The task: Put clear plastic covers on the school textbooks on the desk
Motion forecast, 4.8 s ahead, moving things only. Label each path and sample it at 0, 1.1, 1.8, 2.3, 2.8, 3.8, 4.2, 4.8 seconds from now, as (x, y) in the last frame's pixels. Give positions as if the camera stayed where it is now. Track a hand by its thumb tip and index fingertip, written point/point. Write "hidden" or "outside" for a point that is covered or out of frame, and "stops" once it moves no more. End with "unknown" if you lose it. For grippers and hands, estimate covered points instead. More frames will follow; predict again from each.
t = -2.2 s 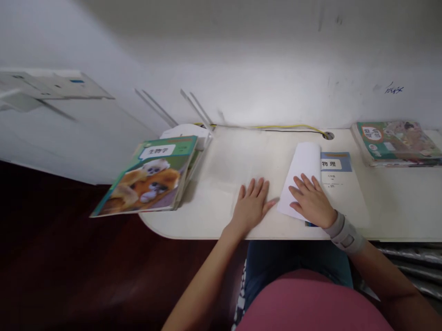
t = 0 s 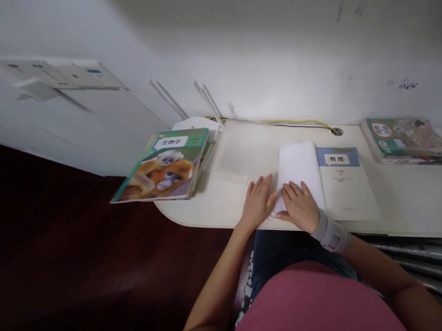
clear plastic book cover: (268, 175) (271, 180) (270, 182) (264, 183) (264, 184) (266, 181) (265, 182) (275, 184)
left hand: (275, 193)/(270, 177) (272, 193)/(269, 177) (260, 187)/(260, 175) (244, 204)/(256, 197) (245, 209)/(263, 203) (253, 228)/(272, 218) (252, 224)/(267, 223) (247, 205)/(252, 193)
right hand: (275, 213)/(279, 191) (303, 184)/(306, 168) (291, 212)/(285, 198) (294, 203)/(288, 196) (293, 205)/(289, 197) (292, 205)/(288, 197) (292, 205)/(286, 198) (301, 184)/(300, 164)

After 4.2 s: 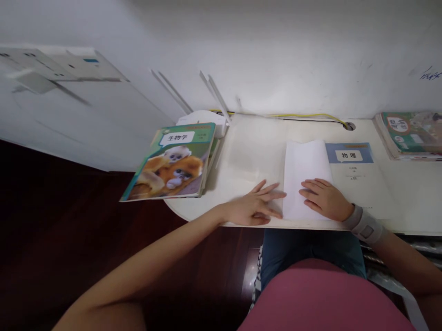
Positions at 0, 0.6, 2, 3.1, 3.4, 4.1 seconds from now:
blue physics textbook: (331, 180) (330, 180) (328, 181) (364, 186) (356, 184) (330, 179)
clear plastic book cover: (278, 178) (287, 180) (293, 181) (362, 183) (356, 183) (331, 175)
left hand: (266, 221)/(282, 220) (260, 201)/(264, 189) (258, 200)/(259, 188) (340, 164)/(327, 143) (348, 142)/(337, 138) (301, 143)/(299, 144)
right hand: (305, 202)/(299, 194) (314, 180)/(313, 160) (302, 162)/(315, 146) (377, 208)/(370, 198) (399, 194)/(399, 185) (364, 156)/(361, 156)

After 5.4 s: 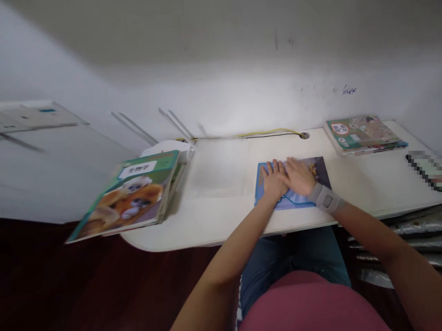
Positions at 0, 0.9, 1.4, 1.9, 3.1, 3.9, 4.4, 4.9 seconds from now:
left hand: (289, 174)/(280, 162) (286, 173)/(282, 160) (272, 168)/(261, 160) (260, 160)/(258, 154) (263, 162)/(262, 159) (263, 157)/(259, 166) (266, 161)/(265, 164) (269, 157)/(264, 162)
right hand: (286, 171)/(289, 160) (279, 171)/(277, 161) (300, 171)/(299, 159) (302, 168)/(302, 158) (320, 151)/(316, 150) (319, 150)/(326, 161) (307, 168)/(304, 161) (306, 173)/(304, 161)

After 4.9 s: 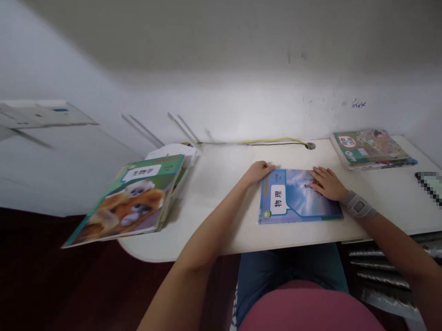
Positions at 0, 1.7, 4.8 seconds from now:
blue physics textbook: (300, 195) (375, 140) (363, 151)
clear plastic book cover: (300, 193) (375, 140) (363, 151)
green biology textbook with monkeys: (133, 198) (133, 198) (154, 163)
left hand: (275, 166)/(269, 172) (351, 140)/(350, 141) (124, 188)/(128, 194)

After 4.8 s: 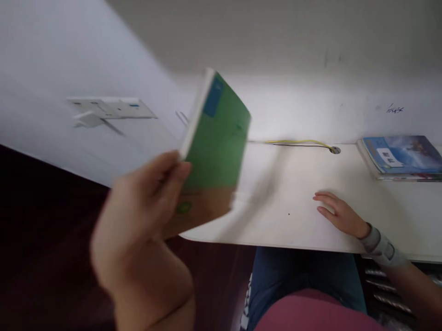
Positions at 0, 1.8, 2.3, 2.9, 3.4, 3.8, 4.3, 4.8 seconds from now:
green biology textbook with monkeys: (211, 152) (177, 187) (177, 187) (173, 184) (190, 156) (214, 117) (302, 193) (275, 190)
clear plastic book cover: hidden (288, 138) (309, 194) (287, 201) stops
left hand: (190, 169)/(190, 175) (273, 167)/(280, 174) (255, 205)/(256, 210) (201, 186)/(193, 178) unknown
right hand: (319, 208)/(312, 201) (282, 181)/(293, 158) (362, 219)/(349, 207) (338, 220)/(338, 205) (332, 222)/(332, 207) (337, 218)/(336, 203) (347, 215)/(346, 201) (346, 214)/(346, 200)

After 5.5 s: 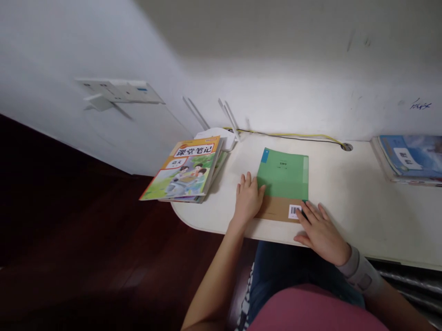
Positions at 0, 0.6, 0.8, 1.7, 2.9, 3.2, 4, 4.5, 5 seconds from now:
green biology textbook with monkeys: (282, 186) (301, 184) (303, 184) (306, 188) (313, 191) stops
clear plastic book cover: (307, 195) (307, 195) (307, 195) (324, 193) (331, 194) (328, 194) (323, 194) stops
left hand: (263, 186)/(259, 179) (331, 221)/(327, 186) (325, 217)/(322, 184) (335, 220)/(346, 211) (349, 224)/(355, 216) (347, 225)/(352, 212) (326, 202)/(317, 180) (325, 205)/(318, 184) (325, 204)/(319, 184)
right hand: (296, 237)/(296, 213) (320, 207)/(323, 218) (317, 206)/(319, 216) (344, 231)/(346, 211) (348, 232)/(357, 205) (357, 225)/(359, 206) (356, 220)/(356, 203) (353, 219)/(354, 198) (353, 218)/(354, 199)

